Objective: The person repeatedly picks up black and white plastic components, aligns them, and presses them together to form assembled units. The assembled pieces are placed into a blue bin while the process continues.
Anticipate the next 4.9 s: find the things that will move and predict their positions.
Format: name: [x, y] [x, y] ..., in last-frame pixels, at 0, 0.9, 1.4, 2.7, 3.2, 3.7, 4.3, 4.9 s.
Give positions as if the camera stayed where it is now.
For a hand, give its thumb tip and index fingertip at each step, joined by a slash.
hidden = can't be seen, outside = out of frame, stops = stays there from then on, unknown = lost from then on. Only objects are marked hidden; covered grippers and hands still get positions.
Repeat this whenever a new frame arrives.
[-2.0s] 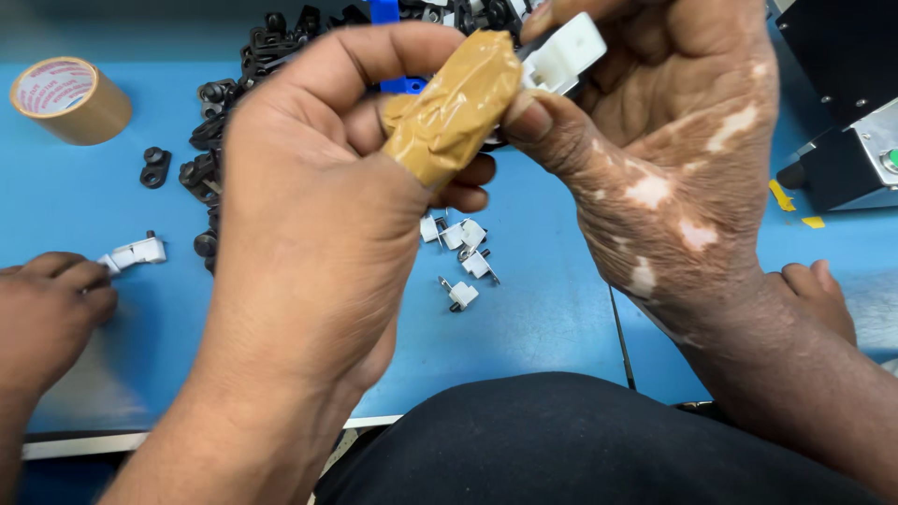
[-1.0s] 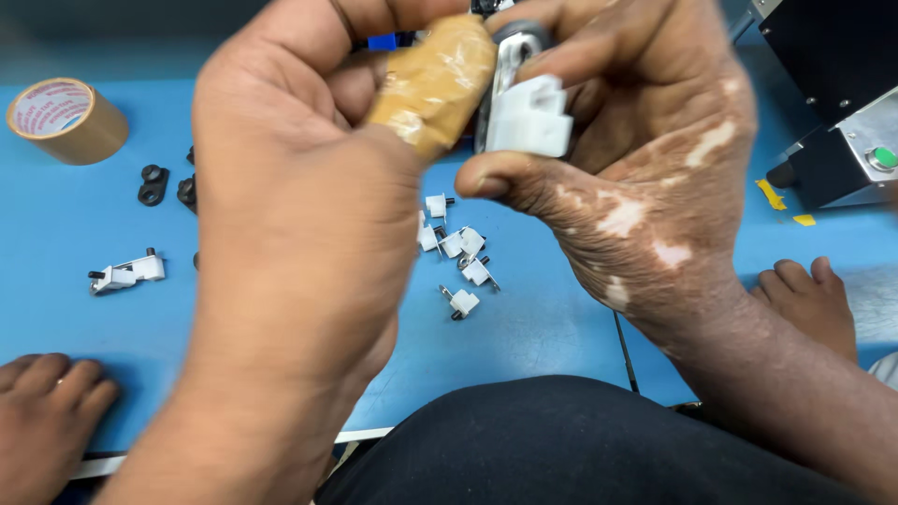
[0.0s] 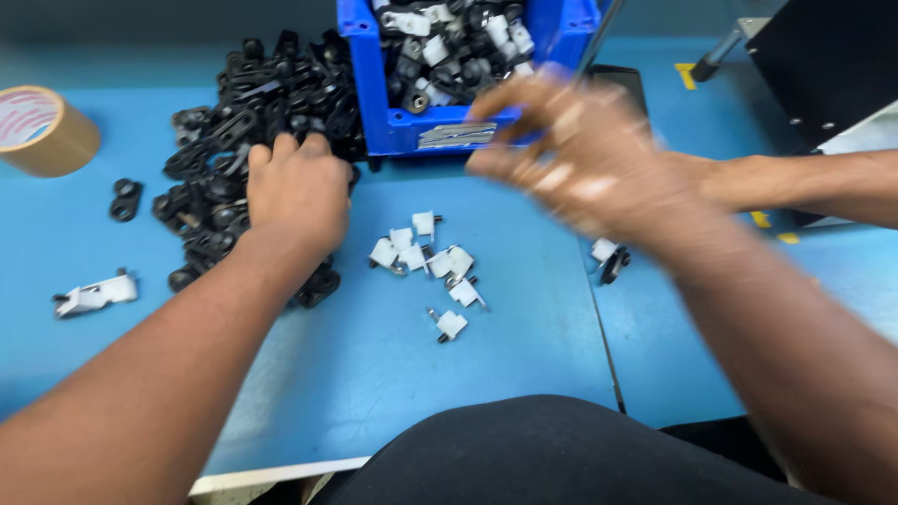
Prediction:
white plastic block with metal tab: hidden [442, 211] [439, 175] [469, 180] [524, 150] [456, 199] [494, 195] [504, 228]
black oval plastic link: hidden [370, 242] [394, 203] [434, 240] [450, 175] [433, 211] [495, 144] [495, 188]
left hand: [340, 197]/[345, 179] [343, 242]/[362, 220] [369, 240]/[397, 207] [423, 213]/[417, 162] [403, 185]/[401, 146] [422, 134]/[394, 71] [441, 214]/[432, 152] [446, 254]/[445, 181]
right hand: [492, 165]/[498, 121] [436, 218]/[435, 188] [443, 198]/[428, 141] [429, 236]/[488, 155] [469, 186]/[510, 140] [457, 236]/[473, 165] [455, 258]/[525, 153] [461, 281]/[502, 196]

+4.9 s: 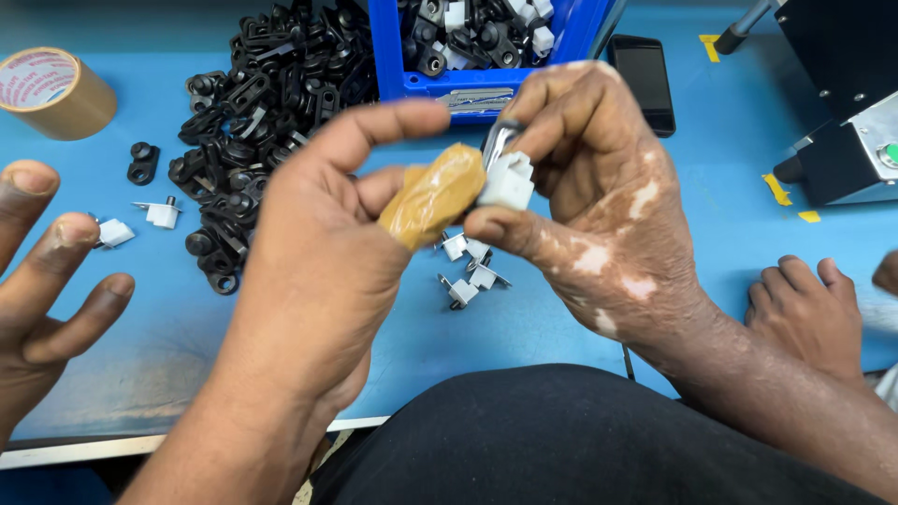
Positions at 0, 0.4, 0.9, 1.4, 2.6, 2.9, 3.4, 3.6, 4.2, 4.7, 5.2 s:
white plastic block with metal tab: [477, 248] [477, 248] [470, 247] [510, 253] [491, 260] [500, 244] [504, 252] [515, 232] [469, 170] [476, 59] [482, 89]
black oval plastic link: hidden hidden hidden hidden hidden [376, 264] [390, 265] [397, 241] [435, 199] [463, 120] [459, 134]
white plastic block with metal tab: [455, 247] [455, 247] [455, 247] [502, 196] [522, 197] stops
white plastic block with metal tab: [462, 290] [462, 290] [461, 290] [498, 268] [484, 280] stops
white plastic block with metal tab: [483, 278] [483, 278] [477, 273] [521, 271] [506, 282] stops
white plastic block with metal tab: hidden [407, 213] [407, 213] [471, 159] [489, 151] stops
white plastic block with metal tab: [415, 235] [415, 235] [425, 233] [482, 182] [511, 174] stops
left hand: [446, 217]/[444, 141] [362, 288]/[379, 256] [439, 279]/[440, 198] [478, 218]/[494, 163] [384, 264]/[392, 230] [378, 272]/[377, 236] [401, 274]/[405, 244] [407, 253]/[409, 221] [400, 191]/[436, 186] [424, 165]/[439, 36] [406, 198]/[424, 62]
right hand: [462, 238]/[504, 150] [539, 91]/[558, 30] [448, 320]/[467, 213] [494, 288]/[497, 238] [476, 305]/[473, 253] [525, 250]/[521, 229] [506, 271]/[501, 253] [506, 247]/[509, 222] [474, 186]/[461, 145] [477, 98]/[488, 52] [479, 130]/[488, 59]

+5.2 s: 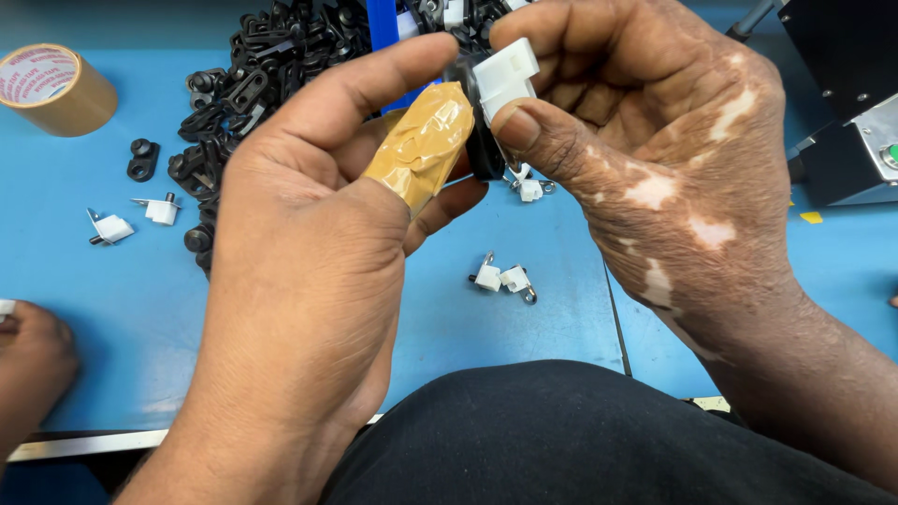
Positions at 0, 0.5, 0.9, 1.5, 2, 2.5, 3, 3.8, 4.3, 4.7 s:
white plastic block with metal tab: [505, 77] [479, 176] [413, 172] stops
black oval plastic link: [478, 123] [470, 204] [411, 159] stops
white plastic block with metal tab: [530, 189] [530, 189] [530, 189] [516, 255] [512, 255] [512, 255] [512, 255] [534, 233] [532, 242] [534, 240]
black oval plastic link: hidden hidden hidden hidden [350, 264] [368, 254] stops
black oval plastic link: hidden hidden [385, 256] [399, 241] [367, 295] stops
black oval plastic link: hidden hidden hidden hidden [340, 244] [353, 219] stops
left hand: [426, 185]/[447, 52] [424, 217]/[426, 187] [390, 280]/[383, 243] [392, 266]/[393, 232] [323, 276]/[322, 239] [343, 272]/[351, 231] [327, 288]/[334, 242] [323, 299]/[327, 251] [327, 293]/[327, 249] [328, 291]/[330, 244]
right hand: [501, 118]/[510, 50] [487, 191]/[487, 176] [542, 179]/[550, 150] [533, 247]/[522, 228] [546, 245]/[543, 226] [547, 239]/[544, 234] [545, 240]/[543, 232] [548, 252]/[518, 222] [533, 258]/[533, 237] [534, 254]/[536, 232]

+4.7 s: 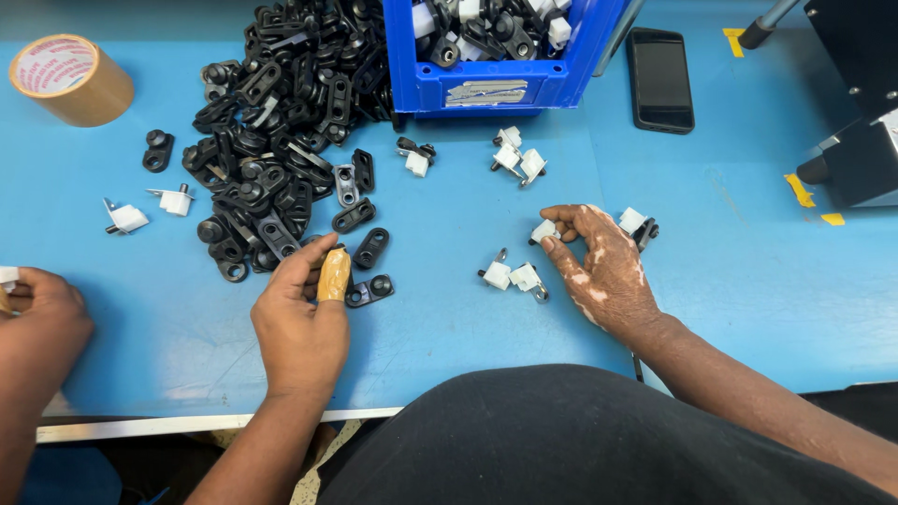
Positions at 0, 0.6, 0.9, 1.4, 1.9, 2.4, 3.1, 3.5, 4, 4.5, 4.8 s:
white plastic block with metal tab: [544, 231] [542, 233] [543, 219] [501, 112] [504, 27] [549, 33] outside [553, 38] [571, 103] [525, 159] hidden
black oval plastic link: [338, 248] [341, 248] [358, 257] [450, 115] [494, 96] [505, 70] [545, 14] [505, 75] [589, 16] hidden hidden
black oval plastic link: [370, 248] [370, 248] [370, 248] [370, 248] [370, 248] [370, 248] [370, 248] [370, 248] [370, 248] [370, 248] [396, 234]
left hand: [332, 284]/[334, 236] [332, 288]/[335, 238] [337, 261]/[344, 219] [399, 134]/[449, 138] [465, 101]/[456, 21] [436, 132]/[448, 33] [505, 16]/outside outside [497, 120]/outside [391, 186]/[393, 152] [386, 251]/[378, 233]
right hand: [544, 246]/[547, 223] [543, 246]/[545, 231] [536, 229]/[537, 213] [497, 134]/[510, 98] [515, 40]/[507, 37] [549, 102]/[577, 24] [591, 55]/[579, 38] [567, 77]/[557, 33] [505, 175]/[598, 59] [528, 188]/[536, 136] [506, 237]/[499, 208]

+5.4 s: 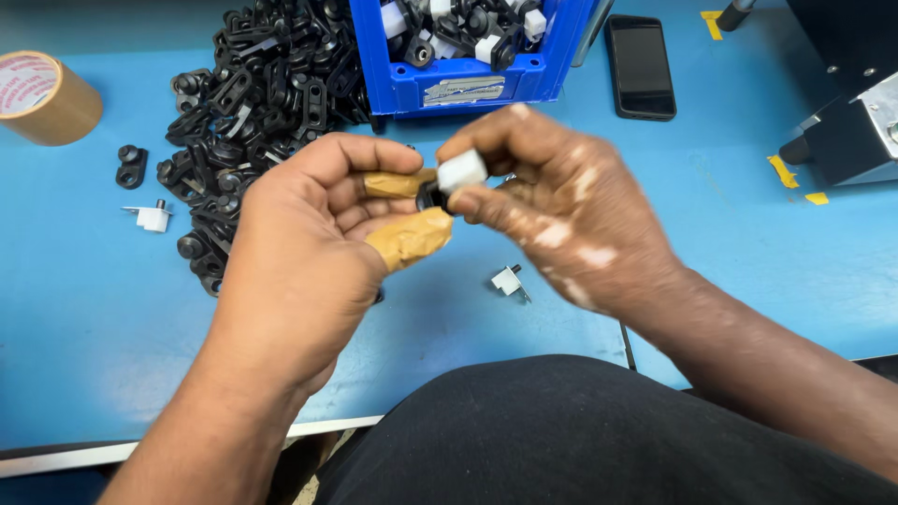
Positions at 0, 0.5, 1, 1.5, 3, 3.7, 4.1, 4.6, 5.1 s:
white plastic block with metal tab: [462, 173] [466, 78] [449, 67] [453, 58] [545, 19] [520, 86] [486, 18] hidden hidden
black oval plastic link: [432, 196] [432, 150] [449, 137] [431, 137] outside [515, 32] [452, 19] hidden hidden
white plastic block with metal tab: [507, 281] [507, 281] [507, 281] [507, 281] [507, 281] [507, 281] [507, 281] [495, 250] [448, 151]
black oval plastic link: [377, 295] hidden hidden hidden hidden hidden hidden [385, 232] [438, 177]
left hand: [420, 233]/[414, 174] [377, 120]/[421, 111] [398, 112]/[422, 86] [396, 127]/[391, 49] [419, 77]/outside [424, 161]/[453, 10] [397, 268]/[384, 237] [364, 215]/[384, 204] [395, 167]/[422, 143]
right hand: [446, 208]/[439, 168] [466, 124]/[471, 61] [472, 82]/[454, 36] [453, 117]/[472, 29] [491, 55]/[512, 9] [485, 147]/[557, 69] [522, 94]/[528, 44] [499, 273]/[491, 249] [473, 166]/[466, 129]

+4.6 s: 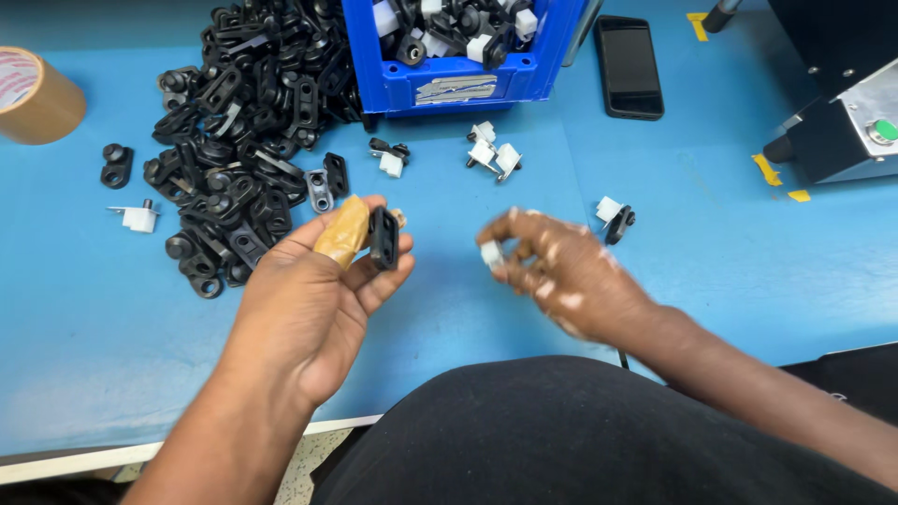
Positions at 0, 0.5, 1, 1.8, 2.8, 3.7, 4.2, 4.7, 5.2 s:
white plastic block with metal tab: [391, 164] [391, 164] [391, 164] [391, 164] [391, 164] [391, 164] [391, 164] [384, 178] [478, 163]
black oval plastic link: [390, 149] [390, 149] [390, 149] [390, 149] [390, 149] [390, 149] [390, 149] [383, 165] [460, 134]
white plastic block with metal tab: [492, 254] [451, 154] hidden hidden hidden hidden [414, 61] hidden hidden
black oval plastic link: [383, 237] [436, 183] [413, 147] [428, 174] [457, 32] [465, 124] hidden hidden hidden
left hand: [363, 220]/[382, 209] [394, 172]/[421, 149] [381, 153]/[426, 163] [408, 108]/[394, 47] [422, 74]/outside [415, 156]/[428, 121] [390, 262]/[389, 236] [354, 210]/[360, 182] [413, 195]/[420, 150]
right hand: [496, 278]/[487, 254] [471, 172]/[464, 135] [459, 150]/[447, 100] [427, 141]/[476, 42] [497, 50]/[508, 16] [456, 208]/[516, 115] [447, 157]/[460, 96] [389, 200]/[391, 156] [446, 205]/[431, 117]

